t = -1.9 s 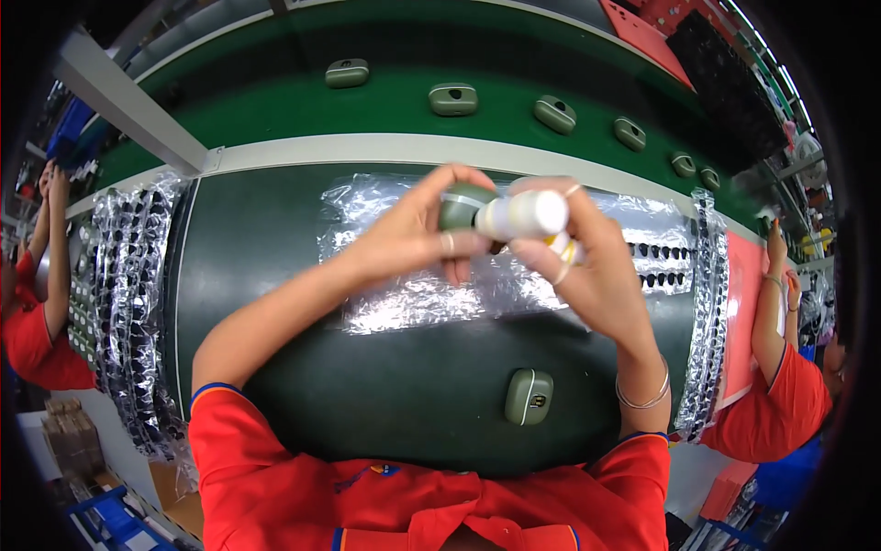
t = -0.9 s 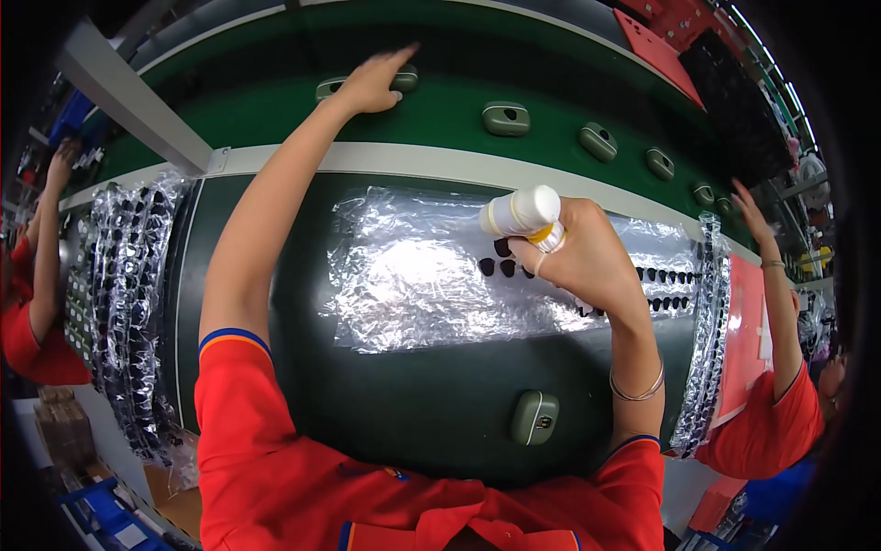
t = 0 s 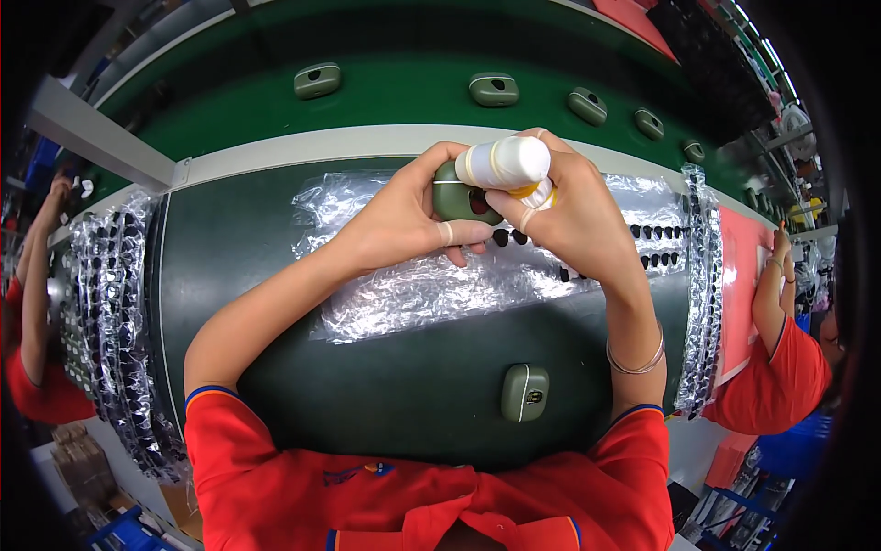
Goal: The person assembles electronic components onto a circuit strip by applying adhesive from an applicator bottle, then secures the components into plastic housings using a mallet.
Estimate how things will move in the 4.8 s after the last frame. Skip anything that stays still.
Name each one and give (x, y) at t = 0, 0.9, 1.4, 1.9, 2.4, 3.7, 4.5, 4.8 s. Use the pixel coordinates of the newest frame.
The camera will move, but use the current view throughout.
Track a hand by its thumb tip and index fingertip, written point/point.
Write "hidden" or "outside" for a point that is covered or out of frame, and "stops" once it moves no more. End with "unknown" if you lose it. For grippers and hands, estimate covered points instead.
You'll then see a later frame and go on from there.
white applicator bottle with yellow band: (505, 165) (478, 195) (494, 153) (593, 137) (531, 184) (507, 211) (507, 238) (545, 186)
green earbud case: (463, 194) (413, 82) (571, 81) stops
green earbud case: (524, 393) (524, 393) (536, 391) (468, 217) (482, 212) (370, 82) stops
green earbud case: hidden hidden hidden hidden hidden hidden (276, 85) (403, 118)
left hand: (489, 231)/(488, 163) (428, 96)/(399, 59) (520, 391)/(571, 375) (498, 200)/(487, 198) (510, 249)/(486, 169) (313, 61)/(284, 48) (295, 68)/(278, 73) (414, 123)/(412, 97)
right hand: (496, 202)/(494, 165) (470, 227)/(477, 198) (497, 195)/(494, 172) (554, 173)/(554, 145) (509, 214)/(513, 175) (513, 238)/(505, 218) (519, 253)/(516, 235) (522, 214)/(514, 189)

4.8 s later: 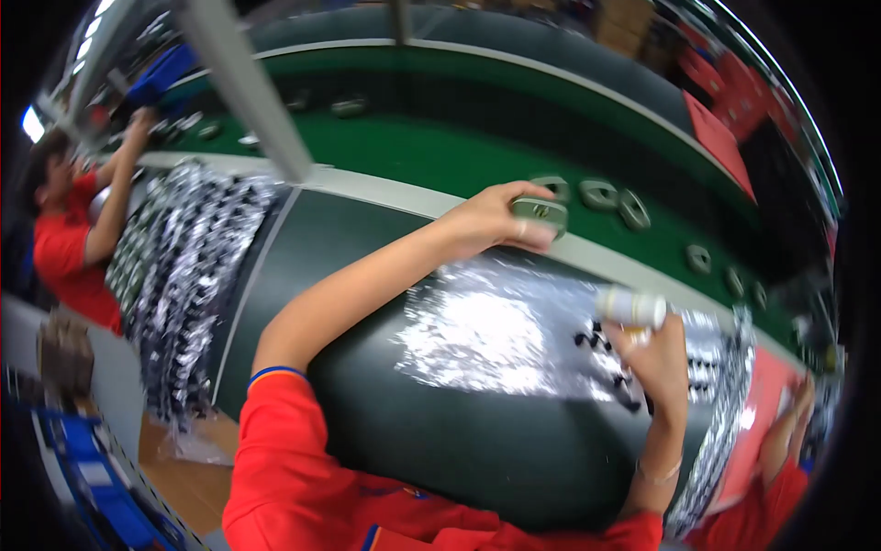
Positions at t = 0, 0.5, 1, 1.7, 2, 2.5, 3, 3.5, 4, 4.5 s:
white applicator bottle with yellow band: (630, 309) (608, 316) (610, 318) (599, 325) (594, 323) (641, 298) (607, 305) (604, 307) (604, 320) (596, 332)
green earbud case: (538, 216) (567, 322) (560, 293) (531, 179) stops
green earbud case: hidden (449, 127) (449, 127) (449, 127) (413, 102) (639, 283) (613, 318) (608, 297) (572, 192) (620, 222)
left hand: (551, 227)/(550, 201) (578, 358)/(594, 301) (574, 330)/(587, 284) (511, 162)/(494, 134) (405, 115)/(411, 80) (579, 256)/(574, 261) (581, 347)/(599, 296) (582, 326)/(591, 286) (550, 201)/(529, 164) (412, 98)/(388, 74)
right hand: (607, 326)/(608, 304) (593, 334)/(609, 308) (594, 342)/(615, 300) (602, 344)/(601, 329) (594, 342)/(599, 325) (620, 316)/(624, 292) (596, 327)/(606, 304) (594, 332)/(611, 291) (596, 344)/(611, 328) (611, 351)/(614, 335)

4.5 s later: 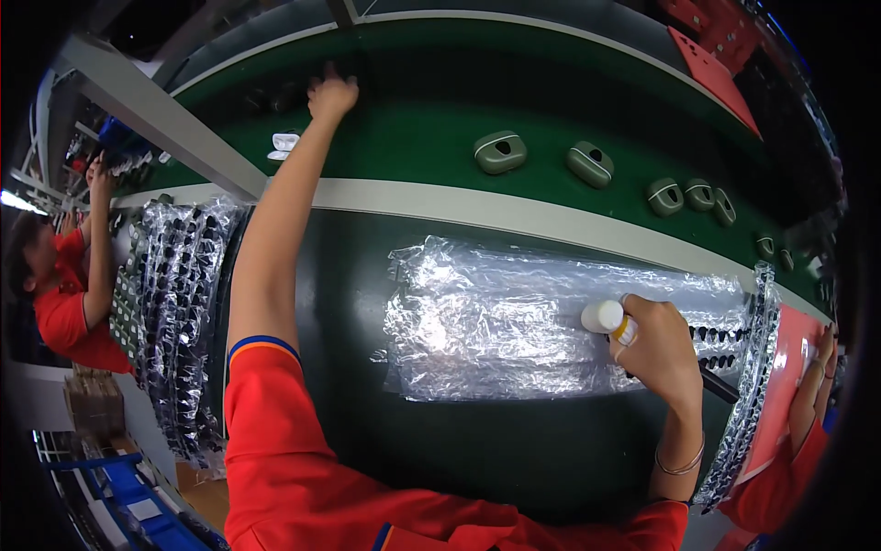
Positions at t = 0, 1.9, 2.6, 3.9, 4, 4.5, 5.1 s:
white applicator bottle with yellow band: (606, 318) (615, 292) (680, 280) (666, 274) (666, 276) (638, 290) (604, 305)
green earbud case: hidden (585, 312) (538, 152) (586, 170) stops
green earbud case: hidden hidden hidden (583, 276) (584, 282) (584, 304) (557, 283)
left hand: (367, 78)/(336, 58) (595, 342)/(601, 284) (550, 172)/(522, 128) (604, 295)/(599, 255) (605, 316)/(603, 261) (597, 351)/(613, 281) (583, 326)/(589, 275)
right hand: (624, 339)/(627, 320) (606, 327)/(622, 280) (659, 303)/(674, 262) (642, 320)/(645, 291) (638, 325)/(639, 296) (616, 323)/(625, 289) (597, 330)/(608, 283)

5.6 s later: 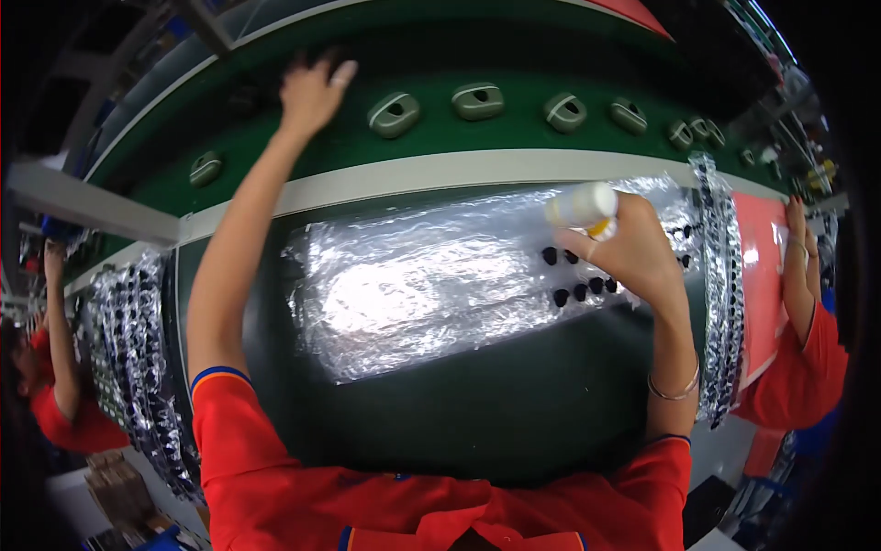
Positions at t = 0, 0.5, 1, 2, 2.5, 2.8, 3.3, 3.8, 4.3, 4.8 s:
white applicator bottle with yellow band: (582, 207) (562, 209) (551, 228) (580, 216) (621, 223) (572, 232) (573, 220) (572, 216) (524, 235) (594, 206)
green earbud case: (296, 107) (346, 108) (518, 274) (428, 179) (490, 245) (479, 276) (473, 276) (433, 90) (519, 95) (519, 95)
green earbud case: (244, 99) (244, 99) (244, 99) (244, 99) (244, 99) (244, 99) (244, 99) (244, 99) (338, 57) (589, 249)
left hand: (353, 68)/(335, 48) (349, 72)/(351, 90) (518, 298)/(521, 219) (464, 191)/(452, 135) (501, 285)/(502, 200) (492, 307)/(485, 247) (486, 305)/(482, 243) (457, 109)/(429, 68) (350, 70)/(318, 44) (535, 275)/(525, 188)
right hand: (565, 240)/(570, 211) (557, 246)/(561, 218) (533, 260)/(538, 223) (560, 253)/(561, 191) (585, 259)/(614, 187) (549, 270)/(569, 206) (552, 260)/(560, 214) (575, 245)/(581, 224) (537, 265)/(538, 243) (573, 251)/(574, 209)

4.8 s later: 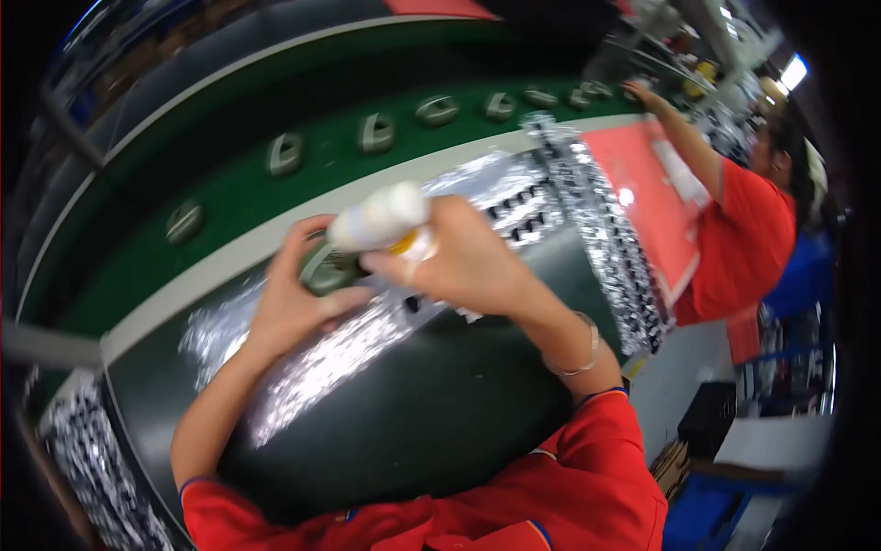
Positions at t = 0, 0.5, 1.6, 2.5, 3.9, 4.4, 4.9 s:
white applicator bottle with yellow band: (380, 219) (361, 254) (333, 253) (377, 173) (406, 193) (351, 262) (352, 269)
green earbud case: (329, 266) (251, 328) (245, 290) (288, 258) (326, 176) stops
green earbud case: (184, 220) (184, 220) (184, 220) (184, 220) (301, 265) (307, 294) (301, 305)
left hand: (365, 298)/(337, 227) (372, 315)/(354, 248) (348, 284)/(336, 235) (357, 287)/(342, 223) (288, 237)/(310, 230) (359, 311)/(333, 249) (365, 318)/(340, 258)
right hand: (372, 266)/(366, 229) (367, 286)/(362, 251) (355, 278)/(340, 240) (392, 196)/(395, 151) (415, 231)/(414, 209) (363, 285)/(350, 256) (363, 295)/(358, 267)

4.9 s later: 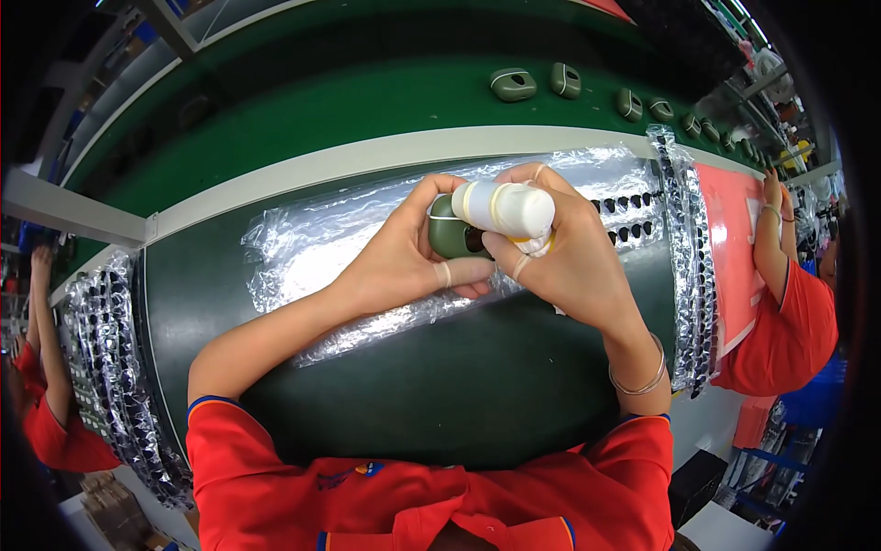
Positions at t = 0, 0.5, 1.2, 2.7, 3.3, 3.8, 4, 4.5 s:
white applicator bottle with yellow band: (504, 209) (481, 214) (477, 285) (429, 442) hidden hidden hidden hidden
green earbud case: (456, 227) (423, 214) (185, 242) stops
clear plastic strip of black components: hidden hidden (97, 424) (95, 431) (96, 452) (101, 460) (104, 451) (102, 459)
left hand: (486, 264)/(476, 194) (473, 251)/(470, 191) (411, 295)/(420, 243) (63, 307)/(65, 300) (68, 356)/(67, 346) (64, 361)/(57, 349) (70, 363)/(60, 349) (78, 359)/(52, 350)
right hand: (495, 240)/(498, 209) (482, 251)/(476, 191) (509, 287)/(482, 220) (349, 342)/(298, 300) (84, 347)/(75, 336) (71, 353)/(73, 344) (66, 331)/(72, 324) (71, 346)/(79, 338)

